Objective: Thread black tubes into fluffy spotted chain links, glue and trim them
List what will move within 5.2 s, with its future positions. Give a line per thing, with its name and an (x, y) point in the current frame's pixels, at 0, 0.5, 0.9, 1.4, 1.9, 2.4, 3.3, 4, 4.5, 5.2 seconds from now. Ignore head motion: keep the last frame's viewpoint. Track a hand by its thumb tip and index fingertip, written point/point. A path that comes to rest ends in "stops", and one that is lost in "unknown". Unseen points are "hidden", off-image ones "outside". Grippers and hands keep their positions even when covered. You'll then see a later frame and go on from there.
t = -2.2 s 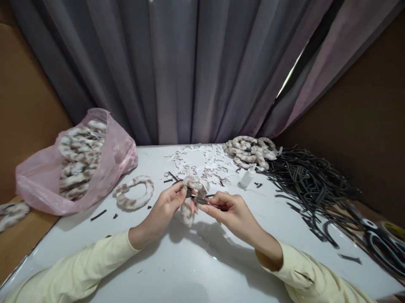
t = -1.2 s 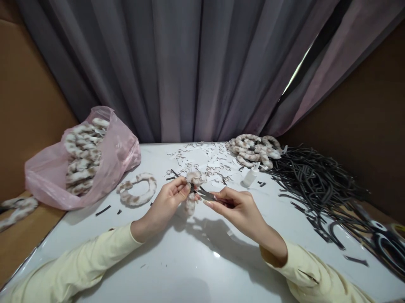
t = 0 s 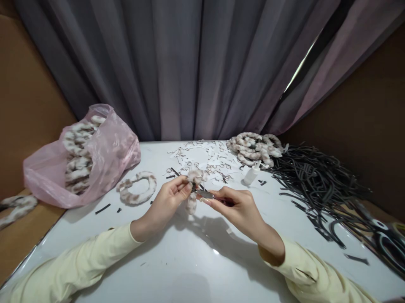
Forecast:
fluffy spotted ring: (194, 192) (194, 192) (194, 191) (191, 184) (188, 180) (183, 177) (182, 175) (183, 178) stops
pink-handled thread snips: (213, 197) (214, 197) (214, 197) (206, 193) (203, 185) (196, 183) (196, 178) (197, 177) (198, 174) (190, 178)
left hand: (196, 182)/(195, 189) (197, 182)/(194, 191) (197, 182)/(195, 190) (193, 179)/(196, 179) (190, 169)/(196, 176) (185, 168)/(188, 173) (182, 162)/(187, 166) (184, 164)/(189, 169) (183, 163)/(188, 170) (181, 165)/(181, 172)
right hand: (207, 200)/(219, 208) (208, 199)/(221, 206) (208, 200)/(220, 207) (201, 194)/(207, 199) (198, 184)/(205, 189) (189, 183)/(196, 187) (190, 178)/(202, 189) (188, 180)/(198, 185) (192, 178)/(203, 182) (187, 178)/(194, 184)

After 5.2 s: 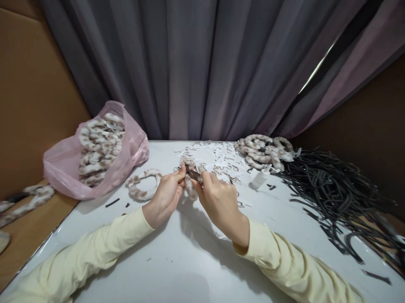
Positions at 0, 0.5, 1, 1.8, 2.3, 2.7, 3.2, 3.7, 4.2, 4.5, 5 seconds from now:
fluffy spotted ring: (190, 179) (191, 178) (190, 175) (190, 169) (190, 170) (191, 172) (191, 172) (187, 171) stops
pink-handled thread snips: (199, 178) (201, 176) (203, 175) (202, 172) (205, 169) (205, 172) (205, 173) (198, 174) (203, 170) (203, 172) (198, 173)
left hand: (190, 165)/(189, 172) (191, 162)/(191, 165) (192, 164)/(191, 170) (192, 159)/(196, 166) (190, 157)/(197, 164) (190, 159)/(198, 165) (191, 159)/(198, 164) (188, 162)/(185, 176) (190, 156)/(192, 165) (191, 158)/(193, 168) (190, 160)/(189, 171)
right hand: (195, 178)/(202, 184) (197, 177)/(203, 179) (198, 177)/(203, 178) (195, 172)/(202, 173) (200, 173)/(208, 175) (199, 175)/(206, 177) (199, 175)/(206, 177) (192, 174)/(198, 176) (197, 173)/(206, 174) (197, 174)/(206, 175) (192, 173)/(199, 175)

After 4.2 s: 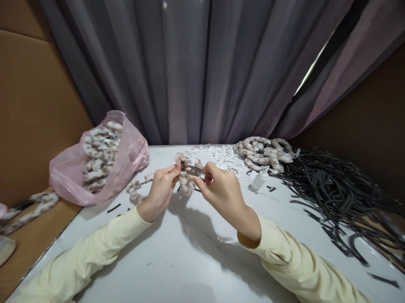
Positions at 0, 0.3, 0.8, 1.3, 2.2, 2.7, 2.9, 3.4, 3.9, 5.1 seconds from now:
fluffy spotted ring: (185, 175) (186, 175) (184, 173) (182, 171) (185, 173) (182, 171) (183, 170) (183, 171) (185, 172) (183, 159)
pink-handled thread snips: (200, 173) (200, 175) (195, 177) (200, 171) (199, 174) (192, 173) (195, 171) (197, 172) (195, 173) (192, 160)
left hand: (186, 161)/(189, 168) (187, 162)/(190, 172) (186, 164)/(186, 174) (183, 158)/(186, 165) (187, 162)/(187, 171) (183, 160)/(184, 169) (184, 160)/(185, 167) (183, 159)/(187, 167) (184, 162)/(183, 167) (179, 138)/(184, 148)
right hand: (194, 177)/(203, 178) (194, 178)/(202, 179) (190, 177)/(196, 179) (197, 175)/(204, 176) (195, 178)/(200, 179) (189, 175)/(195, 179) (191, 173)/(197, 176) (196, 176)/(203, 180) (193, 175)/(199, 180) (188, 161)/(190, 154)

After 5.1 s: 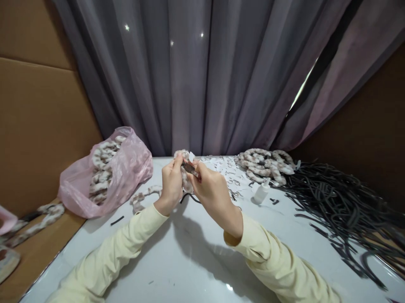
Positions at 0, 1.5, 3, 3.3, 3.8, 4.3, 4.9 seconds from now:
fluffy spotted ring: (186, 172) (189, 207) (210, 249) (213, 262) (214, 264) (215, 236) (213, 226)
pink-handled thread snips: (195, 173) (236, 197) (237, 223) (238, 222) (237, 212) (235, 222) (231, 231)
left hand: (183, 153)/(187, 161) (197, 183)/(204, 199) (213, 230)/(209, 250) (215, 237)/(208, 253) (223, 234)/(218, 261) (216, 217)/(224, 229) (213, 216)/(221, 217)
right hand: (191, 174)/(193, 167) (222, 196)/(235, 205) (223, 227)/(219, 226) (222, 230)/(220, 233) (225, 217)/(222, 221) (235, 225)/(243, 231) (229, 234)/(242, 247)

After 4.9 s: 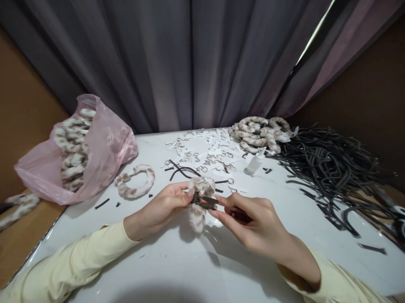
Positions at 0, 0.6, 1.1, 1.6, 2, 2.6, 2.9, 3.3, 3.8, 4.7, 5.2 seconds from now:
fluffy spotted ring: (200, 204) (198, 201) (199, 200) (196, 199) (190, 187) (178, 174) (170, 162) (164, 166) (183, 176) (167, 189) (148, 201)
pink-handled thread snips: (220, 207) (217, 206) (217, 205) (212, 205) (201, 196) hidden hidden (231, 178) (277, 201) (274, 197) (272, 194)
thin black strip: (185, 174) (185, 174) (185, 174) (185, 174) (185, 174) (185, 174) (185, 174) (185, 174) (185, 174) (191, 178) (197, 181)
left hand: (200, 193)/(210, 193) (199, 190)/(210, 188) (199, 190)/(207, 191) (199, 190)/(204, 183) (191, 182)/(191, 176) (179, 158)/(184, 162) (182, 167)/(179, 167) (181, 183)/(185, 182) (159, 177)/(168, 185) (164, 174)/(162, 175) (166, 178)/(155, 186)
right hand: (218, 210)/(232, 221) (217, 210)/(233, 221) (216, 209)/(231, 220) (212, 209)/(227, 220) (202, 199)/(206, 206) (198, 174)/(205, 177) (209, 155)/(227, 156) (234, 181)/(244, 187) (276, 198)/(283, 207) (203, 175)/(199, 176) (192, 169)/(194, 169)

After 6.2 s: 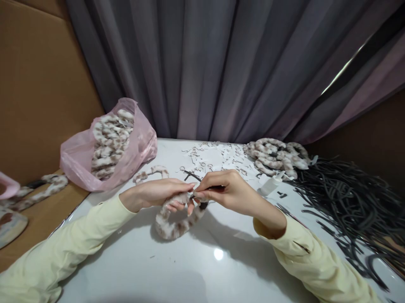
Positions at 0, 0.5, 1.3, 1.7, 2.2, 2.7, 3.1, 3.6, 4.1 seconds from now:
fluffy spotted ring: (180, 215) (179, 215) (194, 202) (201, 201) (207, 204) (189, 218) (190, 207) (190, 197) (190, 193)
thin black strip: (202, 202) (201, 201) (206, 193) (207, 197) (212, 204) (202, 193) (202, 189) (197, 194) (200, 189)
left hand: (199, 185)/(197, 203) (201, 181)/(198, 210) (196, 198)/(194, 209) (196, 203)/(195, 212) (196, 209)/(206, 208) (193, 187)/(190, 187) (194, 184)/(190, 183) (199, 177)/(190, 181) (197, 175)/(188, 178)
right hand: (198, 194)/(195, 196) (200, 193)/(200, 202) (213, 186)/(205, 194) (208, 184)/(198, 191) (204, 189)/(193, 193) (209, 191)/(194, 197) (206, 194)/(201, 204) (197, 192)/(203, 202) (195, 184)/(199, 190)

